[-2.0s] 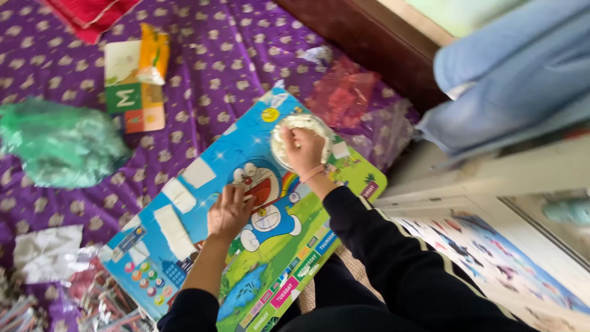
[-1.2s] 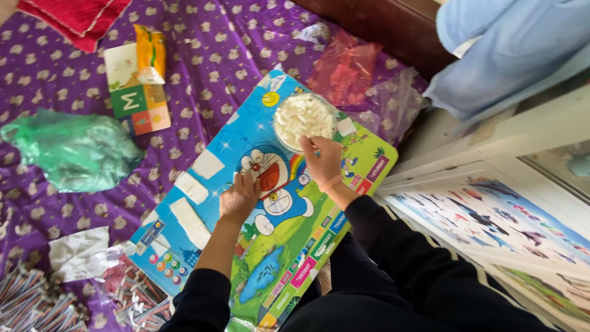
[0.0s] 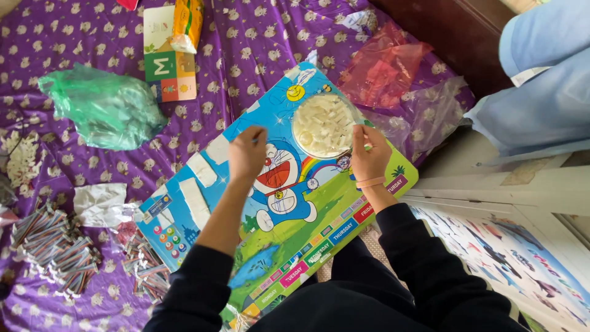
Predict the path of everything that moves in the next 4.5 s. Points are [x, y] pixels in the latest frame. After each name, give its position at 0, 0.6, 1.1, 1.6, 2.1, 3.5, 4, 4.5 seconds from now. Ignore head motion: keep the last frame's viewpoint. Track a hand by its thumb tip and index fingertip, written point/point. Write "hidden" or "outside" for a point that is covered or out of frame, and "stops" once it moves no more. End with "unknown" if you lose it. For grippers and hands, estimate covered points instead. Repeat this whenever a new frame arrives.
green plastic bag: [106, 109] [106, 109] [106, 109] [106, 109] [107, 103] [174, 152] [178, 153] [146, 156]
left hand: [264, 132]/[263, 131] [257, 165]/[256, 161] [306, 136]/[305, 136] [155, 143]/[161, 154] [92, 95]/[55, 93] [164, 154]/[168, 153] [180, 155]/[175, 159] [4, 159]/outside
right hand: [359, 126]/[354, 128] [361, 113]/[356, 114] [345, 102]/[343, 94] [226, 139]/[222, 125] [241, 139]/[241, 126] [232, 140]/[231, 125] stops

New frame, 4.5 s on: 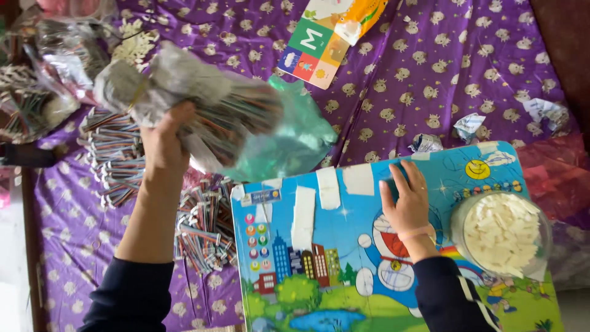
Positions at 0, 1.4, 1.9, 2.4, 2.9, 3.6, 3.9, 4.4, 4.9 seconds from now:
clear plastic bag: [194, 106] [396, 318] [395, 293] [418, 300] [434, 330] [425, 297] [430, 295] [447, 316] [446, 304]
bundle of multicolored wires: [171, 115] [372, 308] [357, 282] [361, 279] [378, 291] [320, 246] [336, 265] [349, 277] [347, 274]
bundle of multicolored wires: [219, 92] [408, 313] [420, 283] [426, 289] [440, 309] [429, 289] [436, 288] [448, 310] [435, 292]
grayish paper wrapper: hidden hidden [394, 244] [393, 249] [403, 263] [404, 247] [404, 241] [407, 255] [397, 242]
grayish paper wrapper: [124, 88] hidden [332, 264] [342, 269] [359, 279] [293, 234] [330, 239] [337, 249] [335, 245]
left hand: [188, 93]/[175, 85] [359, 246]/[346, 249] [319, 244]/[316, 245] [301, 259]/[303, 262] [336, 259]/[360, 243] [292, 222]/[289, 227] [354, 242]/[324, 236] [350, 278]/[345, 274] [311, 220]/[306, 208]
right hand: [381, 182]/[390, 166] outside/[381, 298] [403, 302]/[421, 258] [379, 323]/[386, 270] outside/[401, 274] [425, 318]/[444, 269] outside/[474, 273] outside/[497, 284] outside/[490, 286]

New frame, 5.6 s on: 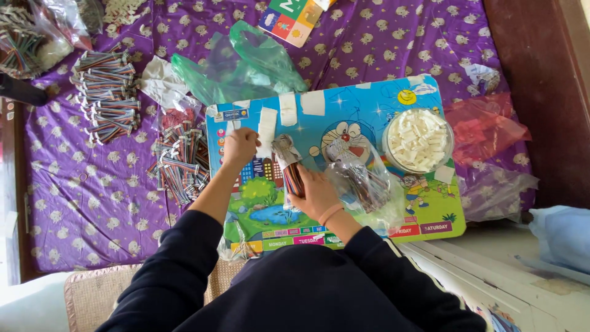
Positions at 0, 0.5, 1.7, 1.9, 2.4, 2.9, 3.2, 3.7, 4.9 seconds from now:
clear plastic bag: [365, 184] [373, 184] [402, 208] [402, 197] [386, 188] [474, 122] [459, 109] stops
bundle of multicolored wires: [292, 171] [295, 178] [316, 170] stops
bundle of multicolored wires: [358, 178] [360, 171] [334, 160] [327, 166] [328, 164] [328, 164] [328, 164] [328, 164] [333, 171]
white paper label: [332, 192] [332, 192] [332, 192] [332, 192] [378, 211] [394, 218] [374, 155] [405, 100] [405, 100]
grayish paper wrapper: [339, 152] [340, 151] [322, 132] [318, 141] [314, 139] [314, 139] [314, 139] [314, 139] [329, 145]
left hand: [255, 136]/[259, 137] [307, 171]/[303, 172] [310, 138]/[330, 131] [314, 150]/[329, 138] [381, 202]/[382, 184] [367, 214]/[373, 216] [376, 158]/[371, 155] [390, 102]/[387, 99] [321, 143]/[319, 143]
right hand: [288, 196]/[298, 165] [338, 191]/[336, 186] [433, 225]/[432, 218] [414, 209]/[419, 198] [396, 208]/[398, 202] [498, 120]/[509, 128] [480, 155]/[479, 155] [358, 160]/[367, 145] [317, 163]/[334, 141]

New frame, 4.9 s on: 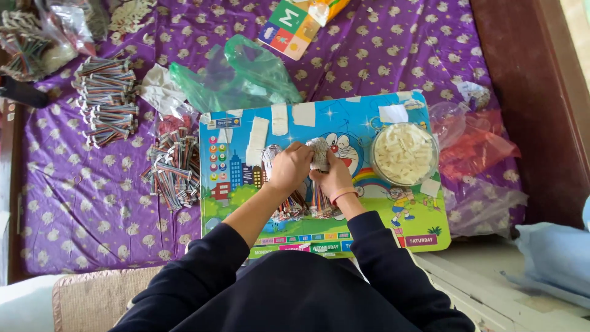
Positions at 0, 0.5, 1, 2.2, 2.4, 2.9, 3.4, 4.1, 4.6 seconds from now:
bundle of multicolored wires: [283, 189] [283, 189] [283, 189] [283, 189] [283, 189] [292, 182] [306, 190] [313, 205] [320, 198]
bundle of multicolored wires: [321, 180] [323, 182] [333, 195] [347, 182] [347, 177] [357, 174] stops
grayish paper wrapper: [318, 154] [315, 154] [305, 167] [304, 144] [258, 144] [265, 201] stops
grayish paper wrapper: [271, 157] [271, 157] [271, 157] [271, 157] [271, 157] [288, 156] [299, 164] [283, 183] [311, 171]
left hand: [310, 152]/[309, 152] [313, 160]/[310, 164] [303, 146]/[298, 153] [295, 141]/[289, 144] [245, 125]/[246, 125] [279, 160]/[274, 154] [291, 170]/[293, 163] [289, 161]/[284, 161] [320, 180]/[304, 150]
right hand: [306, 171]/[324, 150] [305, 174]/[320, 149] [309, 194]/[302, 165] [315, 179]/[340, 148] [332, 173]/[361, 138] [272, 163]/[288, 153] [287, 175]/[297, 155] [288, 197]/[284, 176] [313, 160]/[314, 160]

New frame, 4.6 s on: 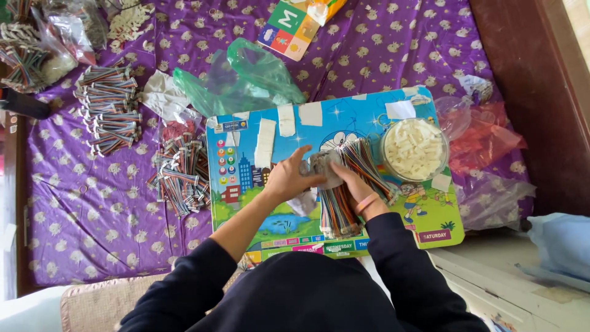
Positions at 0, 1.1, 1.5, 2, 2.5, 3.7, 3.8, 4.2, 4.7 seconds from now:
green plastic bag: [242, 81] [242, 81] [242, 81] [242, 81] [242, 81] [255, 91] [255, 90] [252, 81] [246, 83]
grayish paper wrapper: [322, 171] [318, 156] [313, 150] [310, 144] [213, 110] hidden hidden hidden hidden
left hand: [330, 179]/[312, 149] [324, 172]/[322, 148] [329, 166]/[323, 157] [323, 167]/[316, 165] [193, 92]/[195, 101] [238, 77]/[238, 65] [239, 75]/[237, 72] [229, 64]/[235, 64] [375, 124]/[382, 126]
right hand: [324, 159]/[322, 159] [308, 193]/[335, 147] [310, 188]/[340, 147] [311, 180]/[344, 146] [321, 191]/[335, 147] [335, 186]/[338, 177] [333, 181]/[335, 174] [346, 187]/[348, 177] [400, 164]/[399, 156]

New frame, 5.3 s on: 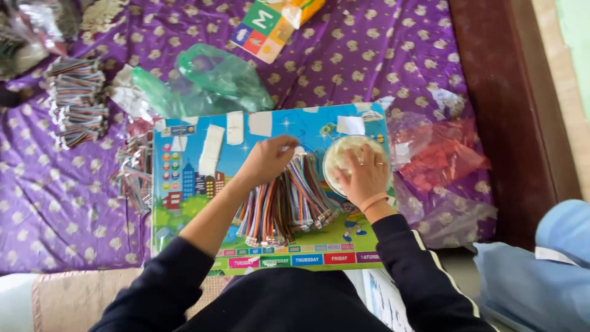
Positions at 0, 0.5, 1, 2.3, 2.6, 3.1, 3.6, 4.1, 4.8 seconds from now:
bundle of multicolored wires: [267, 208] [260, 196] [220, 223] stops
handful of white connectors: hidden hidden [371, 166] hidden hidden hidden hidden hidden [277, 186]
single multicolored wire harness: hidden hidden hidden [244, 196] [254, 172] [245, 164] [232, 174] [245, 178] [245, 178]
left hand: [294, 150]/[299, 143] [280, 237]/[274, 187] [256, 220]/[253, 217] [245, 172]/[253, 175] [228, 169]/[254, 184] [256, 178]/[259, 189] [206, 129]/[220, 127] [247, 179]/[250, 183] [242, 176]/[249, 179]
right hand: [334, 170]/[348, 150] [343, 162]/[350, 154] [381, 145]/[370, 147] [247, 217]/[251, 226] [268, 195]/[272, 203] [253, 199]/[259, 201] [247, 209]/[250, 212] [256, 160]/[259, 181] [268, 159]/[245, 157]

